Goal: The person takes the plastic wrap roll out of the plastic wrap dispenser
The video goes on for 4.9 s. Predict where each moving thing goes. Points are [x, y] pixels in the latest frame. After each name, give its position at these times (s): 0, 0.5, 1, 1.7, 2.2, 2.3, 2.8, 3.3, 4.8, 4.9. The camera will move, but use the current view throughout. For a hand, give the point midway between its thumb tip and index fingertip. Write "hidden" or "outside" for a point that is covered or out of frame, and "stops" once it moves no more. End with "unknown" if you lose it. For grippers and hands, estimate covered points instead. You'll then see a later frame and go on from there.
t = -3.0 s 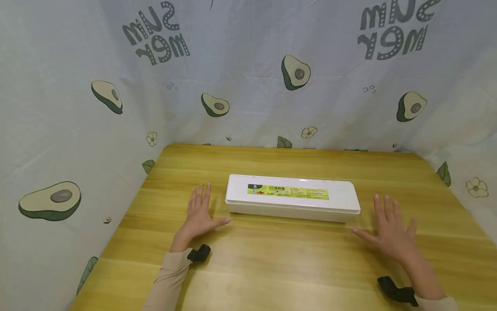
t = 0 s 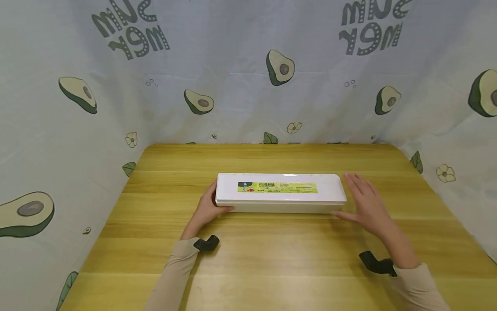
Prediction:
right hand: [349, 196] [343, 195] [336, 193] [323, 191] [314, 190] [313, 190] [306, 189] [298, 190] [276, 193] [276, 193]

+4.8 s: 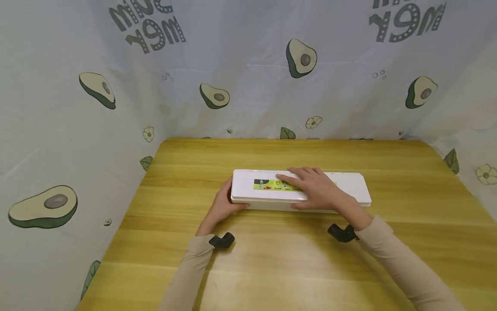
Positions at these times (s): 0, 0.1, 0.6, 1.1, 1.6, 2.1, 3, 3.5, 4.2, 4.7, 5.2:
white dispenser lid with green label: [299, 187] [299, 187] [301, 186] [301, 185] [306, 184] [318, 184] [339, 184] [346, 184] [361, 187] [370, 189] [380, 190]
right hand: [294, 193] [294, 193] [295, 192] [295, 194] [299, 192] [308, 190] [329, 188] [335, 188] [349, 188] [357, 190] [368, 191]

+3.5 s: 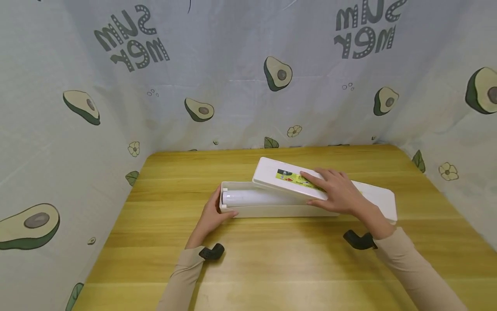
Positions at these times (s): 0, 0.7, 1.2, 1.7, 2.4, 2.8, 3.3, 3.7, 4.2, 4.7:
white dispenser lid with green label: [324, 185] [337, 187] [345, 188] [353, 189] [365, 191] [372, 190] [385, 191] [393, 194] [399, 195] [404, 196]
right hand: [314, 189] [327, 189] [334, 190] [343, 191] [354, 191] [360, 190] [371, 189] [377, 189] [382, 190] [386, 188]

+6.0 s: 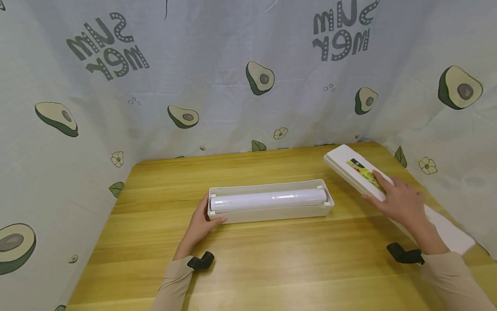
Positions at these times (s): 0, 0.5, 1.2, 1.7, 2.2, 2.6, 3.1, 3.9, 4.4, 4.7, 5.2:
white dispenser lid with green label: [396, 194] [403, 196] [413, 200] [422, 204] [427, 207] [434, 211] [440, 214] [444, 219] stops
right hand: [379, 182] [387, 183] [398, 185] [407, 188] [415, 191] [423, 194] [429, 195] [435, 199] stops

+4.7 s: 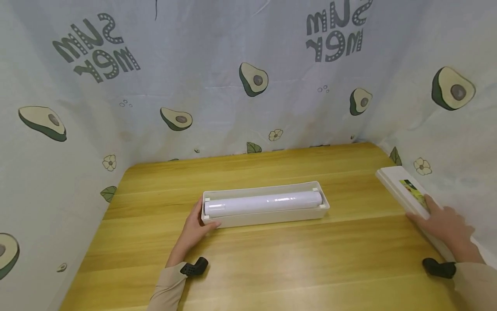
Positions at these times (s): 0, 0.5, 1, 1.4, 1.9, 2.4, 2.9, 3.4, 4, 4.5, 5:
right hand: [433, 203] [432, 202] [422, 198] [410, 195] [403, 194] [395, 193] [389, 190] [386, 190] [381, 188] [376, 187] [372, 187]

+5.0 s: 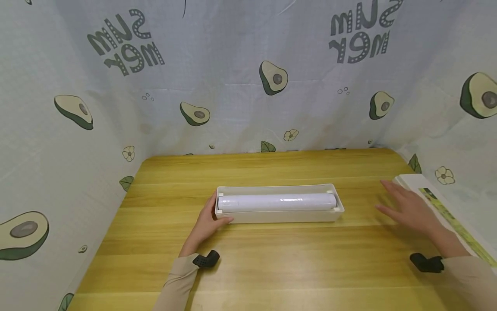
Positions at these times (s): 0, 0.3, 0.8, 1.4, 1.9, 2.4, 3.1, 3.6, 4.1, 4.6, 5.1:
right hand: [390, 193] [387, 193] [383, 193] [376, 192] [371, 190] [368, 191] [362, 191] [357, 191] [353, 190] [350, 191] [342, 192]

